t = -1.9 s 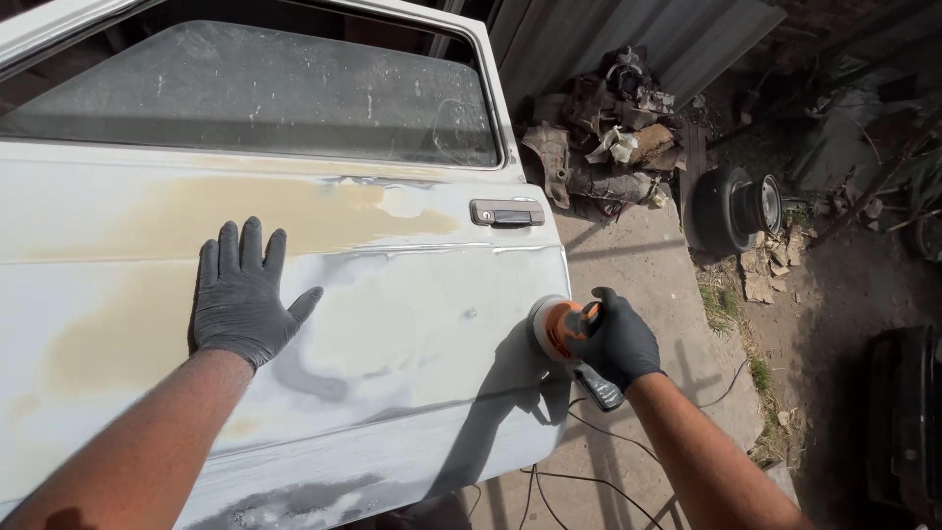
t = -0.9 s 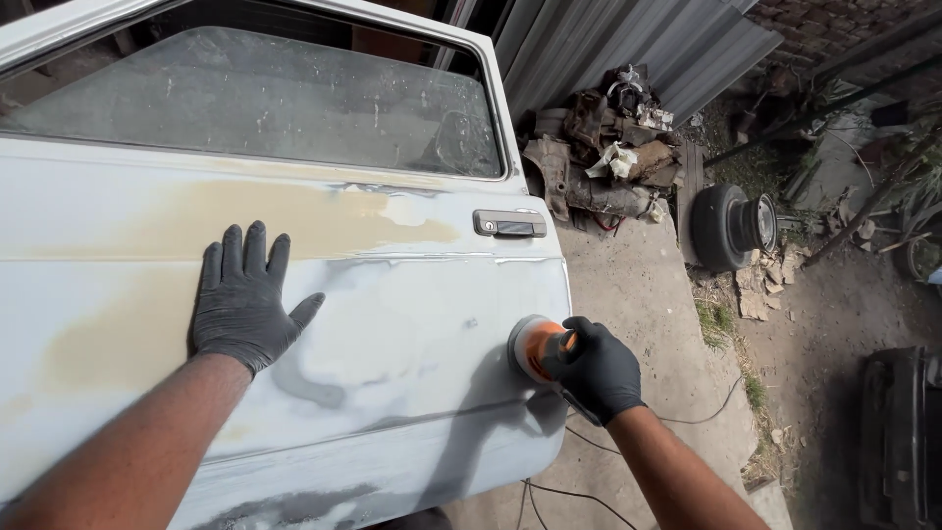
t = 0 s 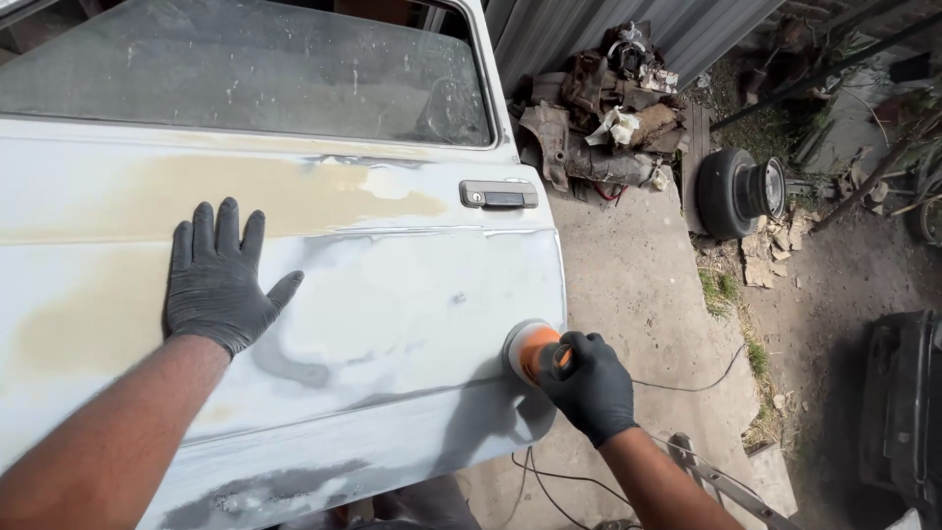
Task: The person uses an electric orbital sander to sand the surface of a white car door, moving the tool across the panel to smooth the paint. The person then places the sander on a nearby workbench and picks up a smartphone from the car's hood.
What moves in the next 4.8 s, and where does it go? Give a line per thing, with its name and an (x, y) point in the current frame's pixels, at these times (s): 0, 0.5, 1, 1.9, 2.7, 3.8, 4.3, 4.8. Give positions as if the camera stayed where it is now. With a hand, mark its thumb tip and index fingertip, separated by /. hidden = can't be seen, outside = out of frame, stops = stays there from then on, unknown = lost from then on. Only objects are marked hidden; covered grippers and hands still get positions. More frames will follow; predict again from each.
orange and black electric orbital sander: (545, 358) (535, 378) (536, 377) (545, 378) (554, 375) (552, 364) (574, 345) (574, 344)
left hand: (297, 275)/(255, 214) (299, 282)/(258, 222) (298, 283)/(258, 221) (301, 281)/(262, 220) (299, 283)/(261, 223) (392, 344)/(335, 285) (396, 368)/(371, 298) (374, 313)/(369, 240)
right hand: (548, 368)/(561, 351) (534, 390)/(550, 372) (543, 394)/(553, 367) (548, 397)/(571, 367) (549, 392)/(581, 344) (545, 377)/(560, 339) (572, 356)/(585, 313) (572, 352)/(595, 318)

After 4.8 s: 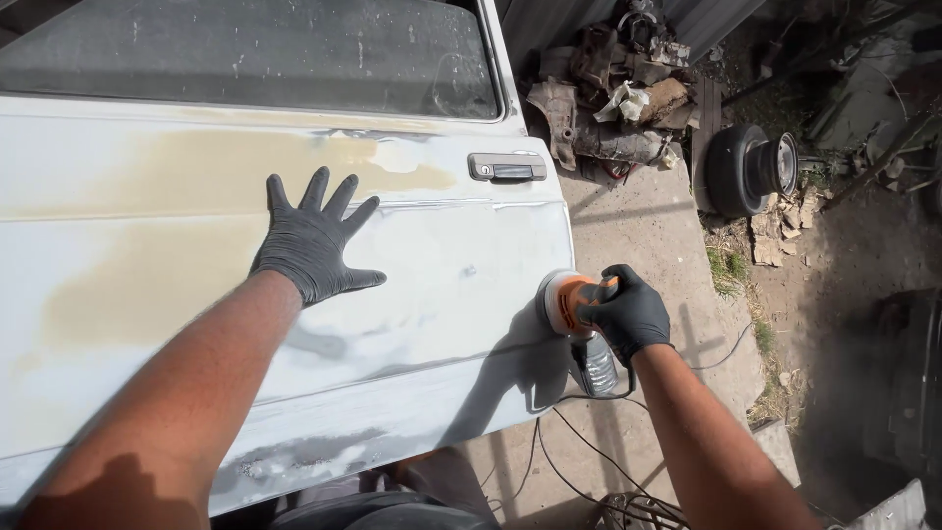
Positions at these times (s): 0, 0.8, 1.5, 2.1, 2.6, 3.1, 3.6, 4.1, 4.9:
orange and black electric orbital sander: (581, 308) (554, 341) (570, 313) (530, 354) (525, 337) (531, 337) (542, 324) (548, 296) (513, 340)
right hand: (579, 316)/(602, 282) (545, 366)/(574, 325) (566, 328)/(592, 284) (518, 378)/(545, 332) (518, 361)/(545, 312) (519, 355)/(552, 316) (531, 334)/(567, 301) (542, 306)/(574, 268) (500, 364)/(529, 320)

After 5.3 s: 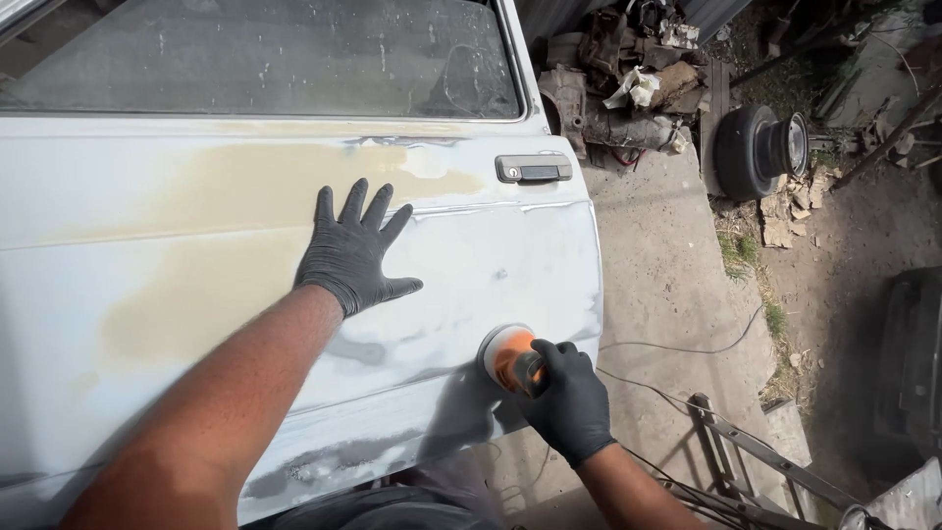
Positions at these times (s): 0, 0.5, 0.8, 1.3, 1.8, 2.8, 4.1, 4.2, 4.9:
orange and black electric orbital sander: (520, 364) (518, 349) (529, 320) (505, 351) (496, 352) (504, 315) (495, 310) (519, 279) (527, 286)
right hand: (518, 396)/(534, 347) (518, 372)/(531, 332) (526, 342)/(543, 294) (505, 383)/(517, 339) (498, 378)/(511, 334) (504, 329)/(520, 304) (503, 326)/(506, 306) (528, 270)/(535, 258) (535, 283)/(537, 257)

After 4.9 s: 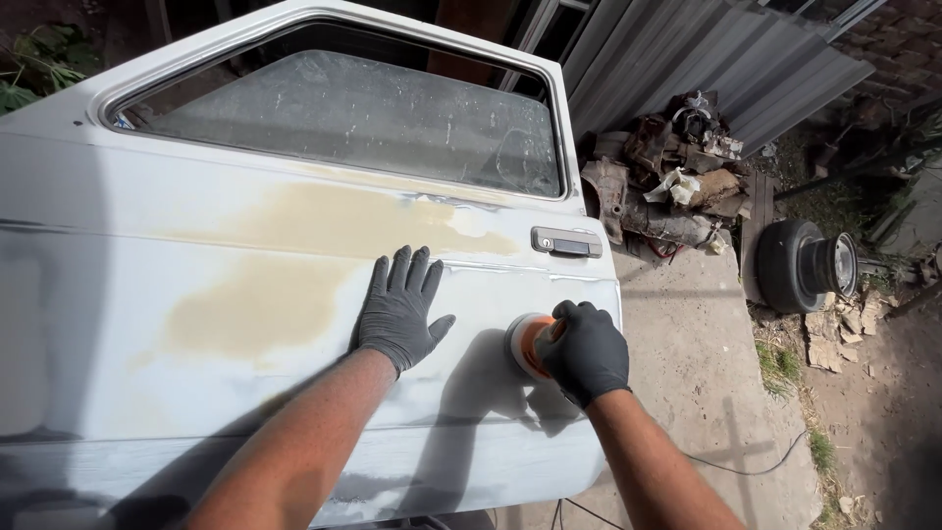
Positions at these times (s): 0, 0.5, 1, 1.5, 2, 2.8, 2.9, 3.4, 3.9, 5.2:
orange and black electric orbital sander: (543, 347) (528, 358) (515, 384) (518, 380) (528, 352) (509, 370) (527, 357) (553, 345) (563, 329) (541, 328)
right hand: (551, 346)/(557, 321) (527, 371)/(528, 344) (520, 389)/(526, 387) (526, 396)/(527, 377) (538, 351)/(543, 335) (513, 383)/(522, 354) (540, 360)/(543, 338) (560, 339)/(569, 316) (569, 315)/(582, 299) (542, 320)/(561, 308)

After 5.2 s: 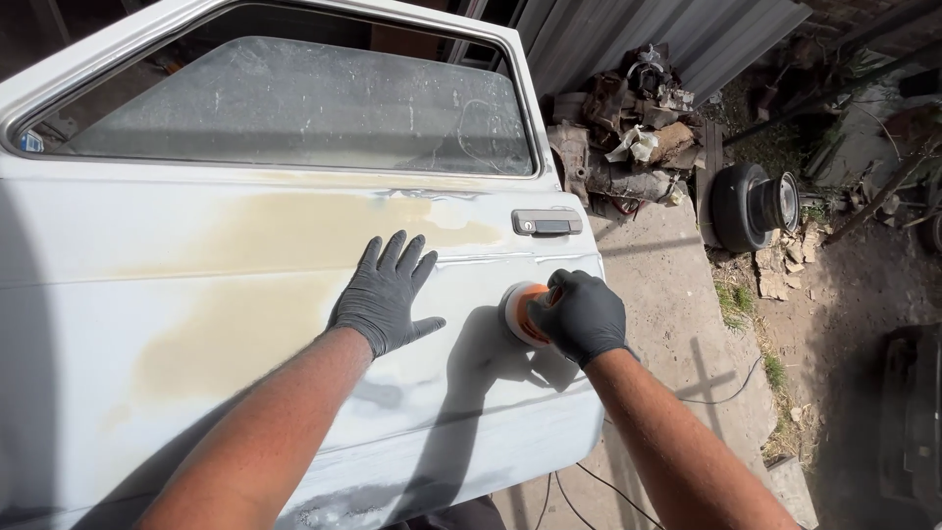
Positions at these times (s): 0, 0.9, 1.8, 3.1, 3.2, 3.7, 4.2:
orange and black electric orbital sander: (536, 315) (524, 349) (603, 333) (621, 305) (620, 298) (611, 282) (599, 282)
left hand: (443, 323)/(430, 259) (445, 317)/(429, 258) (570, 410)/(542, 360) (623, 308)/(631, 273) (620, 300)/(627, 269) (616, 272)/(619, 245) (608, 266)/(608, 232)
right hand: (536, 307)/(553, 292) (519, 366)/(537, 341) (596, 335)/(618, 305) (605, 367)/(595, 394) (602, 367)/(585, 393) (593, 366)/(563, 390) (597, 364)/(582, 389)

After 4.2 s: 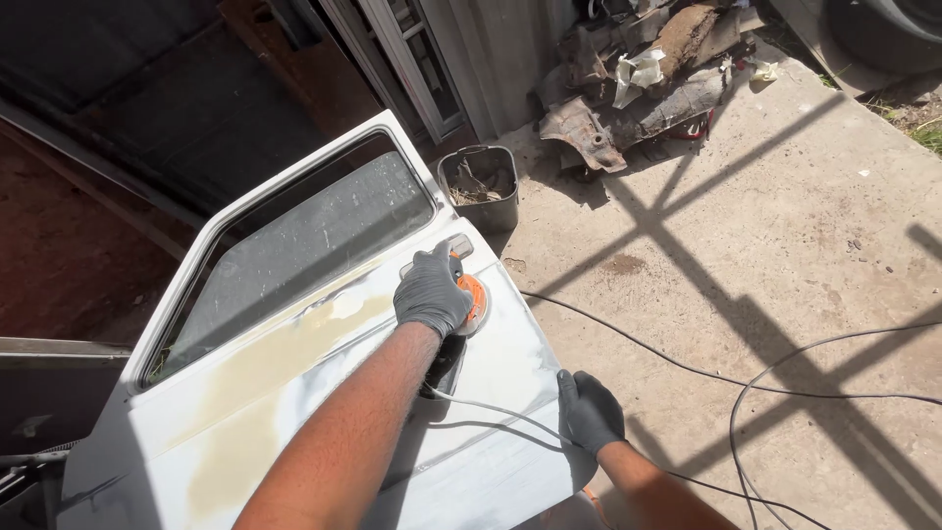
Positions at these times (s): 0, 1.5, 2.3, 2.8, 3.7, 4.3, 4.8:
orange and black electric orbital sander: (464, 306) (477, 325) (495, 325) (481, 313) (429, 319) (473, 317) (458, 323)
left hand: (457, 290)/(454, 255) (467, 329)/(438, 272) (279, 404)/(251, 382) (261, 418)/(240, 391) (271, 420)/(237, 388) (260, 421)/(239, 390) (260, 424)/(237, 393)
right hand: (565, 371)/(572, 401) (449, 299)/(485, 265) (483, 307)/(502, 279) (469, 304)/(483, 268) (419, 298)/(429, 285) (462, 303)/(474, 272) (451, 312)/(457, 283)

